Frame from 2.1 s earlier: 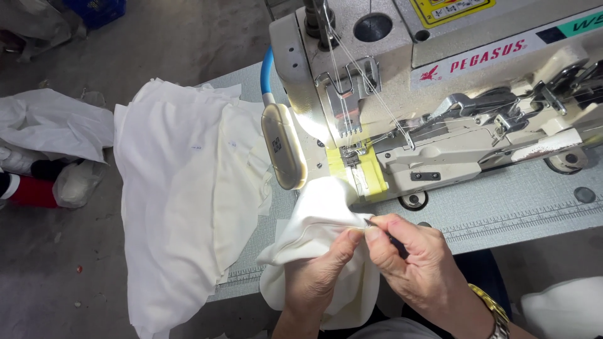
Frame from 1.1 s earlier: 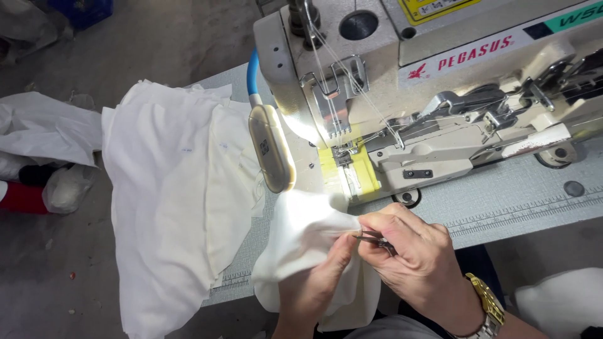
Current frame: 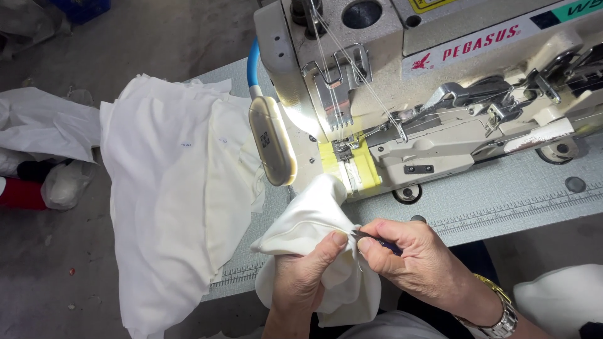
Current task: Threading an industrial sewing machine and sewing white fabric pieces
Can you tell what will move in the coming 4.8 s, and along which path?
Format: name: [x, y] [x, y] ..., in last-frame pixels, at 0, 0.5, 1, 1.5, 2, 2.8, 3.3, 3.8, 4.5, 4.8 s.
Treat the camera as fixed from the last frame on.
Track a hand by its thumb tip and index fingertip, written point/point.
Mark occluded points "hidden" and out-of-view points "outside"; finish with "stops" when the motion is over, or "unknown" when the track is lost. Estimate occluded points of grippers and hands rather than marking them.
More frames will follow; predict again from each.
white fabric piece: [318, 237] [320, 239] [321, 257] [318, 250] [309, 260] [303, 256] [305, 257] [314, 256] [310, 253] [308, 251]
blue thread snips: [382, 243] [386, 249] [382, 210] [328, 323] [376, 253] [373, 257] [365, 250] [389, 233] [418, 271] [371, 241]
left hand: [341, 234]/[331, 216] [345, 240]/[336, 225] [282, 205]/[296, 213] [309, 223]/[310, 219] [298, 243]/[287, 213] [289, 230]/[271, 204] [282, 226]/[293, 208] [320, 242]/[307, 201] [311, 243]/[288, 209] [263, 268]/[271, 243]
right hand: [362, 243]/[349, 247] [368, 248]/[363, 268] [354, 239]/[365, 249] [340, 296]/[299, 258] [346, 237]/[342, 233] [341, 249]/[343, 241] [333, 261]/[334, 262] [354, 232]/[350, 204] [371, 282]/[379, 253] [342, 243]/[341, 225]

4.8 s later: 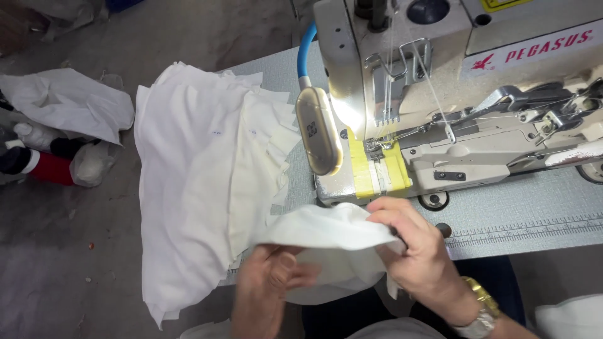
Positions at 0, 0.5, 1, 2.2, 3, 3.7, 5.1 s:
white fabric piece: [334, 245] [363, 254] [365, 242] [346, 244] [347, 243] [348, 249] [349, 251]
blue thread snips: [399, 241] [421, 218] [443, 196] [396, 249] [397, 250] [404, 246] [402, 254]
left hand: [290, 257]/[295, 234] [352, 232]/[344, 243] [347, 225]/[348, 244] [340, 218]/[340, 247] [342, 220]/[351, 243] [350, 227]/[349, 252] [350, 227]/[357, 249]
right hand: [370, 241]/[369, 223] [376, 211]/[361, 213] [405, 201]/[409, 181] [376, 251]/[368, 237] [376, 254]/[370, 238] [384, 245]/[377, 240] [380, 256]/[374, 245]

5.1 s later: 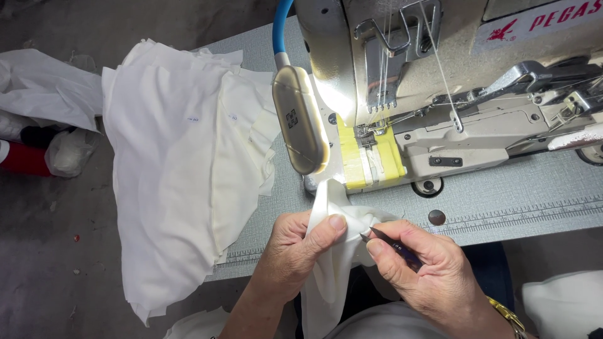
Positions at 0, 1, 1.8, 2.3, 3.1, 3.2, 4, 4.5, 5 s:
white fabric piece: [339, 247] [336, 232] [337, 234] [348, 237] [325, 247] [330, 248] [325, 244] [340, 236] [313, 260]
blue thread snips: [396, 248] [396, 247] [394, 248] [433, 243] [371, 323] [398, 305] [412, 253] [403, 253] [395, 253]
left hand: [340, 221]/[347, 244] [351, 237]/[353, 239] [354, 239]/[362, 229] [353, 249]/[357, 252] [307, 230]/[298, 213] [309, 236]/[295, 212] [336, 250]/[321, 215] [326, 237]/[330, 218] [301, 254]/[316, 242]
right hand: [373, 251]/[366, 238] [375, 254]/[370, 235] [372, 251]/[365, 244] [392, 249]/[392, 200] [346, 307]/[336, 274] [364, 293]/[354, 264] [383, 234]/[379, 238] unknown

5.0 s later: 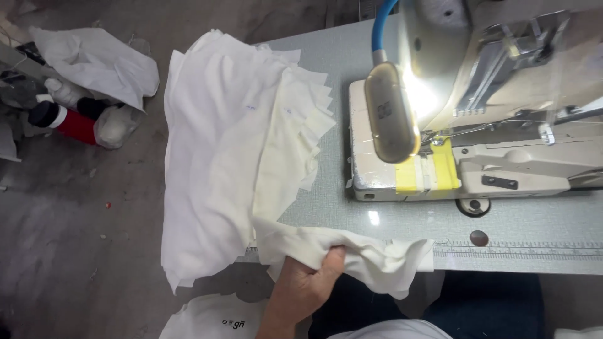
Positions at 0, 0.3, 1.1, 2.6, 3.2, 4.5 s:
white fabric piece: [351, 256] [377, 242] [415, 243] [409, 225] [404, 227] [402, 228]
blue thread snips: [434, 263] [428, 263] [484, 191] [434, 252] [434, 256] [430, 260]
left hand: [340, 249]/[354, 240] [387, 260]/[393, 258] [400, 241]/[395, 247] [396, 235]/[382, 247] [394, 236]/[381, 251] [391, 236]/[391, 245]

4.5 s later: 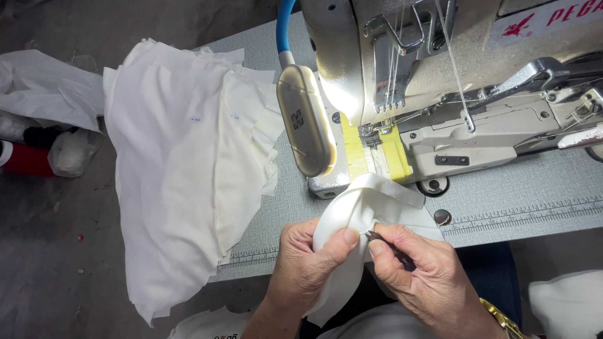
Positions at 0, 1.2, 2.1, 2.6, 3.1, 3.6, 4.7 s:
white fabric piece: [363, 224] [367, 227] [352, 248] [355, 240] [318, 243] [318, 246] [343, 232]
blue thread snips: [396, 251] [409, 259] [412, 211] [413, 243] [415, 287] [394, 268] hidden
left hand: [353, 235]/[355, 243] [356, 243]/[332, 267] [320, 234]/[321, 241] [324, 233]/[332, 233] [326, 239]/[314, 203] [352, 252]/[354, 217] [333, 234]/[324, 195]
right hand: [375, 252]/[371, 233] [382, 260]/[379, 256] [376, 236]/[389, 243] [345, 270]/[317, 251] [391, 243]/[373, 235] [382, 237]/[377, 237] [467, 319]/[474, 329]

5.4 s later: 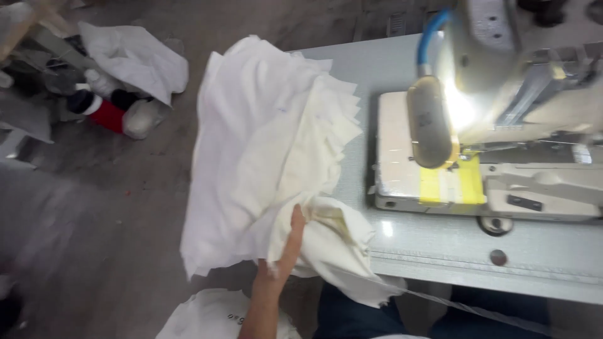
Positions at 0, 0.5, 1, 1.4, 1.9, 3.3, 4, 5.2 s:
white fabric piece: [325, 245] [377, 259] [348, 252] [350, 251] [351, 250] [372, 288] [381, 273] [368, 268]
left hand: [294, 228]/[302, 214] [416, 251]/[410, 275] [385, 262]/[398, 232] [384, 262]/[393, 240] [377, 257]/[393, 242] [379, 243]/[375, 253] [365, 255]/[369, 254] [348, 238]/[349, 246]

